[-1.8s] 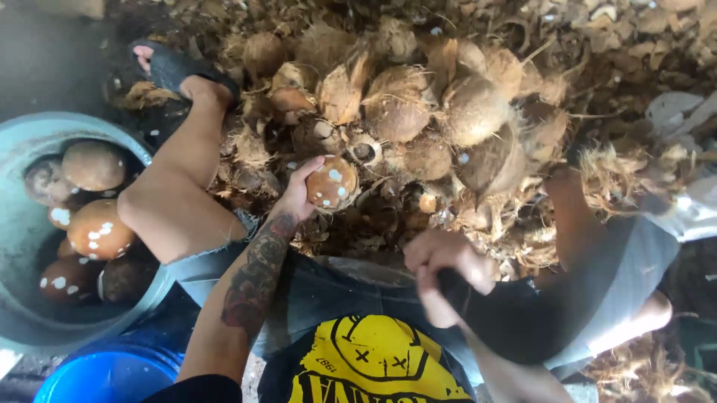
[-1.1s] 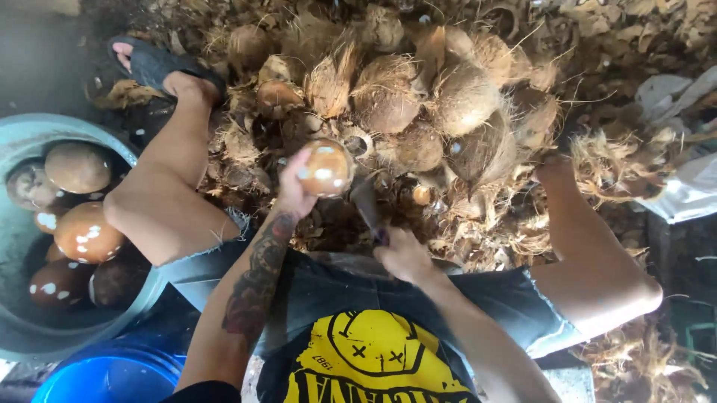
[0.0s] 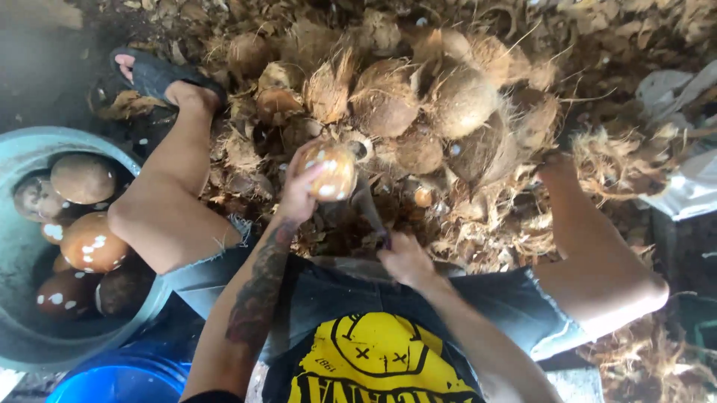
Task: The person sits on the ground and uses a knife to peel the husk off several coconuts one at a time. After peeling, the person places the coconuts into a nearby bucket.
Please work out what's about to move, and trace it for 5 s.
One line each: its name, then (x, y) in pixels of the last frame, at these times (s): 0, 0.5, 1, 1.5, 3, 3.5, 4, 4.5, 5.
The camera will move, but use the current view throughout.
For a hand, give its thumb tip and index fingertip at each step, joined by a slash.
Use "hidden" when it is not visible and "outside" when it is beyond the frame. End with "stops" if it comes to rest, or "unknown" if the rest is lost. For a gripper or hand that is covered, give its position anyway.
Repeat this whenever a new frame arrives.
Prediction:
smooth brown coconut with white spots: (330, 172) (327, 180) (328, 189) (332, 188) (327, 177) (330, 181) (322, 170) (319, 176) (316, 172)
curved knife with purple handle: (372, 213) (368, 213) (389, 228) (431, 307) (444, 214) (437, 220) (407, 213) (387, 213) (398, 209)
left hand: (326, 166)/(319, 143) (321, 162)/(327, 167) (322, 162)/(331, 169) (316, 162)/(339, 171) (310, 150)/(324, 152) (318, 156)/(324, 159) (300, 151)/(319, 150) (292, 152)/(309, 144) (287, 145)/(312, 144)
right hand: (380, 259)/(384, 259) (391, 265)/(392, 260) (391, 261)/(390, 257) (392, 285)/(395, 286) (397, 259)/(397, 259) (398, 240)/(391, 244) (389, 246)/(392, 255) (384, 248)/(383, 257) (393, 252)/(390, 263)

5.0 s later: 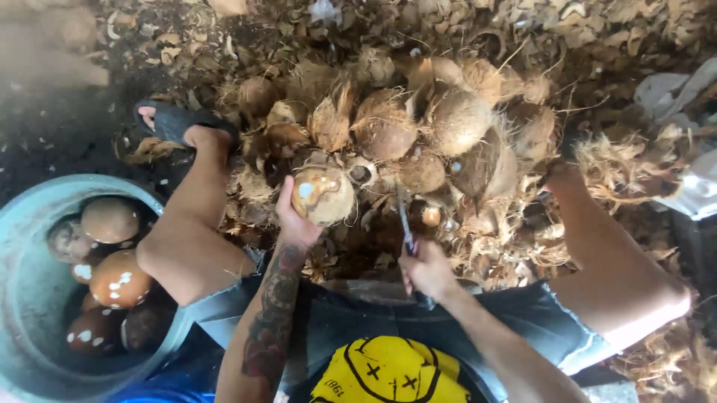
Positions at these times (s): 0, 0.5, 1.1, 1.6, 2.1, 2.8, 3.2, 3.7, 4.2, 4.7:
smooth brown coconut with white spots: (323, 195) (335, 203) (323, 203) (326, 196) (335, 205) (333, 207) (329, 206) stops
curved knife with purple handle: (404, 224) (389, 231) (403, 225) (396, 233) (403, 241) (410, 226) (414, 244) (386, 238) (383, 237) (368, 232)
left hand: (294, 171)/(317, 168) (316, 180)/(332, 179) (275, 183)/(316, 173) (296, 178)/(321, 172) (306, 179)/(329, 179) (314, 180)/(341, 184) (298, 183)/(325, 175) (309, 178)/(325, 178) stops
right hand: (402, 267)/(401, 278) (394, 274)/(397, 281) (402, 264)/(403, 281) (394, 270)/(397, 285) (406, 269)/(415, 283) (405, 265)/(406, 279) (414, 276)/(413, 285) (393, 282)/(396, 286) (397, 284)/(401, 287) (386, 279)/(392, 280)

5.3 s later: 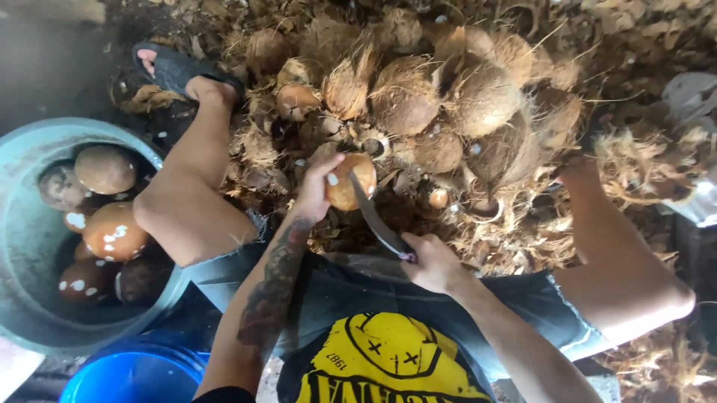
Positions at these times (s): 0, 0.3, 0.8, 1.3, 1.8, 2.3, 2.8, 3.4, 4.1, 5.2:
smooth brown coconut with white spots: (350, 182) (341, 180) (339, 175) (340, 173) (343, 175) (348, 179) (350, 178) (334, 178) (101, 202) (127, 178)
curved knife with purple handle: (378, 222) (389, 225) (402, 226) (393, 229) (371, 221) (394, 208) (394, 203) hidden hidden (417, 210)
left hand: (344, 152)/(347, 158) (322, 152)/(338, 155) (321, 150)/(335, 150) (318, 151)/(336, 152) (326, 146)/(341, 154) (329, 151)/(340, 154) (323, 146)/(350, 153) (318, 147)/(328, 148) (29, 221)/(91, 190) (333, 132)/(335, 117)
right hand: (402, 267)/(403, 260) (389, 277)/(391, 276) (398, 253)/(397, 257) (392, 253)/(388, 248) (390, 252)/(386, 244) (393, 247)/(390, 241) (405, 240)/(405, 228) (326, 197)/(349, 165) (118, 196)/(111, 174) (446, 139)/(480, 69)

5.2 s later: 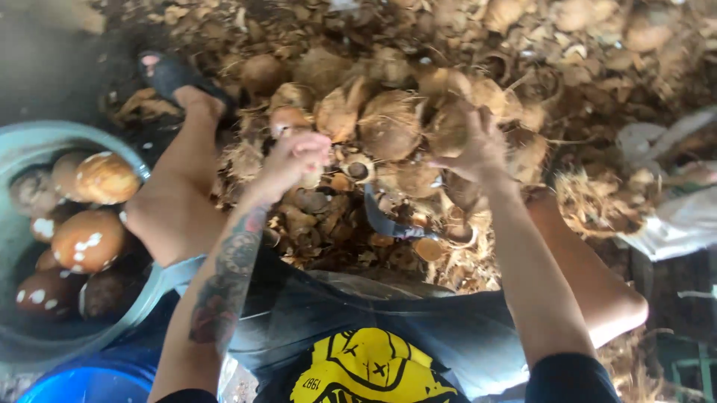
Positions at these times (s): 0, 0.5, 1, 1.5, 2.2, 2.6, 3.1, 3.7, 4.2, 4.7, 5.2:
pale hairy coconut: (457, 131) (391, 181) (354, 213) (359, 209) (370, 205) (367, 194) (361, 198) (369, 219) (366, 237) (364, 210) (358, 205)
left hand: (325, 150)/(328, 138) (370, 172)/(378, 147) (361, 226)/(362, 180) (373, 228)/(358, 180) (384, 234)/(365, 179) (379, 219)/(353, 172) (366, 219)/(352, 176) (356, 196)/(367, 179) (358, 239)/(372, 207) (330, 179)/(372, 184) (342, 180)/(360, 184)
right hand: (430, 165)/(462, 105) (381, 215)/(369, 198) (378, 212)/(384, 191) (384, 195)/(385, 188) (394, 198)/(393, 187) (428, 180)/(428, 171) (456, 169)/(445, 164) (402, 185)/(395, 193) (516, 154)/(500, 157) (404, 180)/(401, 189) (402, 196)/(403, 187)

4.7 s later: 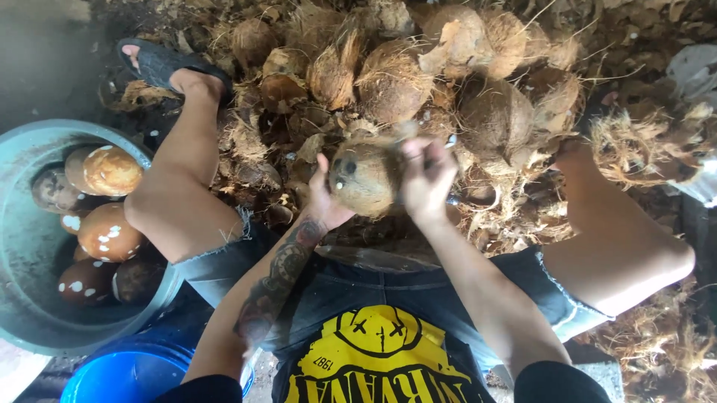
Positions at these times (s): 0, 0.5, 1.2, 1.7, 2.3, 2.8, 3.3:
left hand: (323, 147)/(371, 147) (339, 146)/(361, 148) (342, 150)/(350, 145) (354, 169)/(355, 140) (341, 160)/(345, 136) (344, 163)/(351, 134) (345, 152)/(361, 153)
right hand: (403, 141)/(400, 151) (402, 158)/(402, 148) (365, 185)/(364, 171) (372, 171)/(372, 163) (390, 159)/(393, 164) (384, 157)/(382, 162) (352, 199)/(365, 176)

